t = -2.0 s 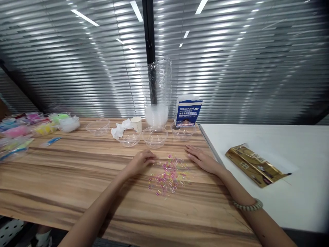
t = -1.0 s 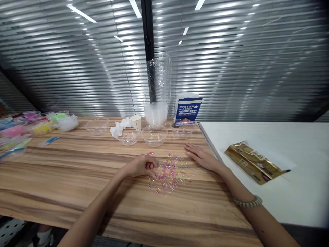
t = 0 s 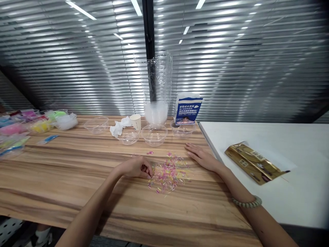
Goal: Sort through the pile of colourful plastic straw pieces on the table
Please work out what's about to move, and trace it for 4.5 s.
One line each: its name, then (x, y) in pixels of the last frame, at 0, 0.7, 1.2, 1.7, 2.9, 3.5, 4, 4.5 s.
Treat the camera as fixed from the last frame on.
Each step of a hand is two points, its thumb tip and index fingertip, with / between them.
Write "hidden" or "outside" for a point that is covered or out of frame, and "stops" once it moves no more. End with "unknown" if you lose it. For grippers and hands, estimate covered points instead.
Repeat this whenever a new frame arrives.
pink straw piece: (151, 178) (151, 155) hidden hidden hidden hidden hidden hidden
left hand: (150, 179)/(151, 179) (151, 156)/(151, 156) (154, 159)/(153, 159) (151, 195)/(150, 189) (146, 183)/(148, 182) (150, 190)/(151, 189) (149, 192)/(151, 189) (150, 188)/(152, 189)

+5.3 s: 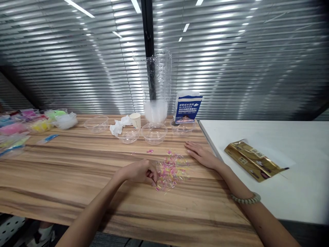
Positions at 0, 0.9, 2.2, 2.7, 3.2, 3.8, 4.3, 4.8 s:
pink straw piece: (156, 185) (154, 187) (150, 152) hidden hidden hidden hidden hidden
left hand: (154, 187)/(156, 186) (152, 188)/(153, 188) (148, 153)/(149, 157) (147, 153)/(147, 156) (149, 154)/(148, 156) stops

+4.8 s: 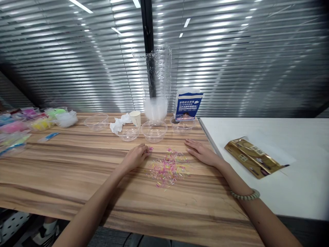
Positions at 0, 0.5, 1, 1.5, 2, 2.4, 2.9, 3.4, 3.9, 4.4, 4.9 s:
pink straw piece: hidden hidden hidden hidden hidden hidden hidden (159, 187) (158, 185) (145, 147) hidden
left hand: (149, 152)/(149, 154) (149, 152)/(149, 154) (149, 152)/(149, 154) (150, 152)/(150, 153) (145, 154)/(147, 155) (147, 145)/(147, 146) (158, 193)/(160, 189) (158, 185)/(159, 189) (155, 184)/(157, 192) (143, 147)/(145, 150) (154, 157)/(155, 159)

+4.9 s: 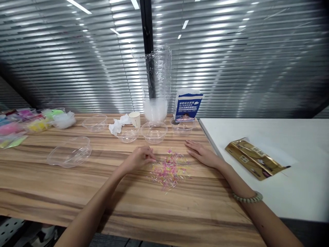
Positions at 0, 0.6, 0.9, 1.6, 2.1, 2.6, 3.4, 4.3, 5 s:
pale straw piece: hidden hidden (151, 166) (153, 164) (134, 149) (131, 151) hidden hidden hidden
left hand: (155, 159)/(155, 161) (147, 167)/(151, 168) (149, 166)/(151, 166) (151, 163)/(153, 167) (131, 148)/(134, 150) (130, 150)/(131, 153) (149, 166)/(151, 165) (145, 163)/(149, 165) (153, 162)/(156, 163)

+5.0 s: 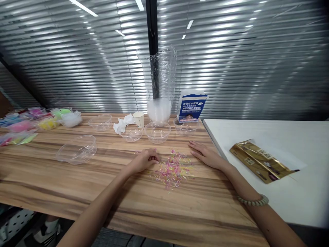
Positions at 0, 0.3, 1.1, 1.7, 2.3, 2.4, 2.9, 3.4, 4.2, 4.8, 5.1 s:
yellow straw piece: hidden (158, 162) (149, 158) (145, 173) (153, 204) stops
left hand: (156, 161)/(159, 163) (155, 160)/(160, 162) (145, 157)/(150, 160) (144, 172)/(148, 176) (140, 178)/(143, 177) (144, 173)/(147, 173) (146, 173)/(148, 174) (144, 174)/(146, 176) (143, 176)/(145, 174) (153, 238)/(161, 207) (161, 233)/(168, 202)

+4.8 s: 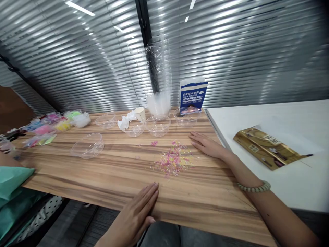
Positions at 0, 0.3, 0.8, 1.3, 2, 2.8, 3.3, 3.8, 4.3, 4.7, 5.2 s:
left hand: (153, 218)/(159, 192) (159, 214)/(165, 188) (169, 222)/(176, 194) (153, 192)/(157, 170) (143, 201)/(150, 183) (147, 161)/(153, 153) (151, 160)/(154, 161) (157, 186)/(169, 180) (155, 186)/(169, 187) (141, 151)/(148, 158) (145, 154)/(146, 161)
right hand: (192, 143)/(187, 136) (192, 143)/(187, 136) (192, 143)/(187, 136) (192, 143)/(187, 136) (185, 169)/(174, 159) (182, 195)/(168, 180) (190, 200)/(174, 184) (188, 204)/(173, 189) (190, 201)/(176, 186) (169, 219)/(157, 185) (147, 225)/(143, 191)

